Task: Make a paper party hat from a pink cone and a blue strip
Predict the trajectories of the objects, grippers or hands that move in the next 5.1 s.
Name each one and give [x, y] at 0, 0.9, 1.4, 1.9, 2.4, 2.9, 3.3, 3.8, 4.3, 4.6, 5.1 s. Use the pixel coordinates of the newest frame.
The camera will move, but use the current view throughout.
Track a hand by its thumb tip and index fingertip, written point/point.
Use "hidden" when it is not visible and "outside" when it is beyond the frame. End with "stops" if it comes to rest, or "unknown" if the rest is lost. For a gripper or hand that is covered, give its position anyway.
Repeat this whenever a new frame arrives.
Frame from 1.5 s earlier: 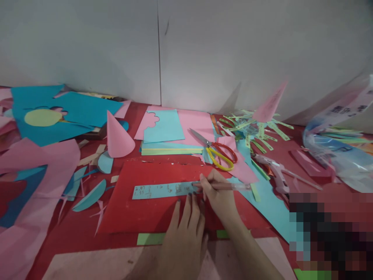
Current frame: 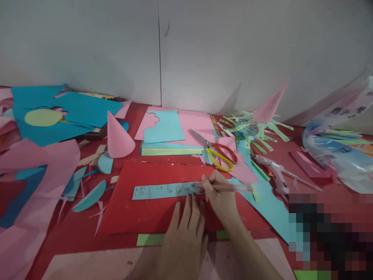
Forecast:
clear red pen: [223, 187] [227, 187] [226, 186] [230, 186] [228, 186] [229, 185] [231, 185] [245, 190] [227, 186] [224, 189] [222, 192]
right hand: [204, 175]/[210, 189] [207, 175]/[214, 188] [207, 175]/[213, 188] [209, 174]/[217, 186] [208, 175]/[216, 188] [209, 175]/[217, 188] [211, 174]/[219, 186] [223, 170]/[226, 183] [205, 174]/[206, 187] [201, 177]/[207, 191] [199, 179]/[209, 193]

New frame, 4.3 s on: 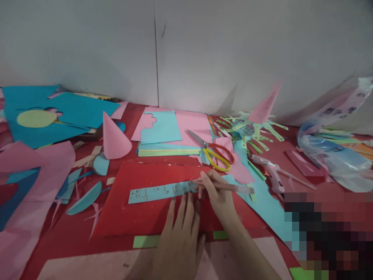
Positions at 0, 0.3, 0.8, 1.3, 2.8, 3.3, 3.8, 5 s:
clear red pen: [224, 186] [221, 189] [219, 192] [220, 191] [222, 189] [219, 191] [220, 191] [230, 198]
right hand: [201, 174]/[203, 188] [198, 177]/[204, 192] [196, 180]/[205, 194] [197, 180]/[207, 193] [200, 176]/[205, 192] [199, 178]/[208, 193] [199, 178]/[208, 192] [203, 176]/[206, 187]

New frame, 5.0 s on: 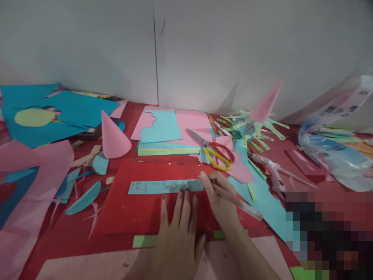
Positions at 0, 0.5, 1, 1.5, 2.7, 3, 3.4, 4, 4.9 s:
light blue paper strip with writing: [178, 186] [177, 186] [176, 187] [176, 187] [176, 187] [176, 187] [176, 187] [176, 187] [171, 189]
clear red pen: [230, 198] [225, 193] [219, 186] [222, 187] [221, 186] [221, 187] [222, 186] [240, 185] [252, 183]
left hand: [207, 231]/[197, 200] [207, 230]/[196, 204] [206, 230]/[195, 203] [206, 229]/[195, 203] [206, 229]/[196, 202] [206, 229]/[196, 201] [206, 230]/[196, 202] [204, 229]/[197, 202] [200, 229]/[201, 202]
right hand: [203, 175]/[206, 187] [198, 179]/[205, 191] [198, 177]/[206, 191] [199, 178]/[206, 191] [201, 176]/[207, 190] [201, 177]/[208, 191] [202, 178]/[207, 190] [217, 170]/[218, 183] [229, 167]/[228, 180]

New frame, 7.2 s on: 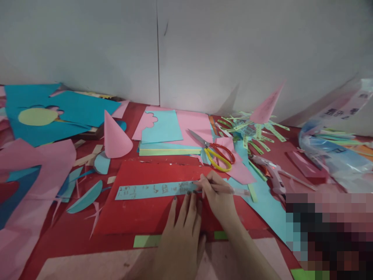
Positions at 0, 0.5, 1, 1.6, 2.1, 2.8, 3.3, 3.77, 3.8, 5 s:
clear red pen: [221, 188] [220, 189] [223, 188] [223, 188] [222, 188] [233, 189] [225, 188] stops
right hand: [202, 176]/[206, 192] [201, 177]/[207, 192] [204, 175]/[209, 191] [204, 175]/[209, 190] [203, 176]/[209, 191] [213, 172]/[214, 186] [204, 174]/[210, 191] [203, 175]/[209, 191] [203, 175]/[209, 191] [206, 174]/[212, 189]

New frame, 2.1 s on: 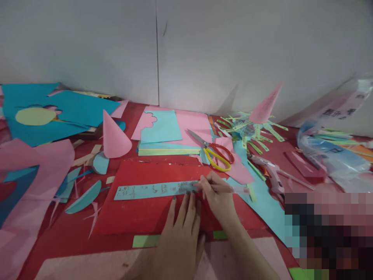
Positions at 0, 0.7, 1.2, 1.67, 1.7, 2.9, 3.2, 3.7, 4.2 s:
clear red pen: [221, 188] [233, 189] [225, 187] [224, 187] [224, 187] [226, 187] [226, 187] [226, 187] [227, 191]
right hand: [202, 176]/[208, 191] [212, 172]/[213, 185] [203, 174]/[209, 191] [202, 175]/[208, 191] [202, 175]/[208, 191] [206, 174]/[212, 189] [207, 174]/[212, 189] [207, 176]/[213, 189] [205, 177]/[210, 193]

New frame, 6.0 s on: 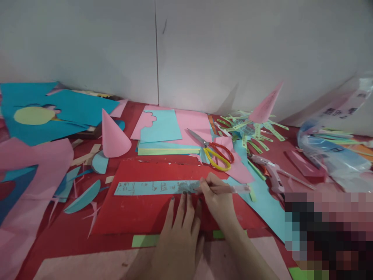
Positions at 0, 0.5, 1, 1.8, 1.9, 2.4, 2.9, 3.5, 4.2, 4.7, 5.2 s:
clear red pen: [222, 189] [229, 188] [222, 188] [222, 188] [222, 188] [224, 187] [223, 188] [226, 186] [235, 187] stops
left hand: [205, 231]/[197, 214] [205, 231]/[199, 210] [206, 231]/[199, 209] [206, 231]/[199, 209] [206, 231]/[199, 209] [206, 231]/[200, 206] stops
right hand: [202, 179]/[206, 193] [207, 174]/[206, 185] [200, 176]/[211, 191] [202, 178]/[211, 191] [202, 178]/[211, 190] [204, 177]/[212, 190] [204, 178]/[213, 190] [206, 179]/[215, 190] [211, 173]/[216, 189] stops

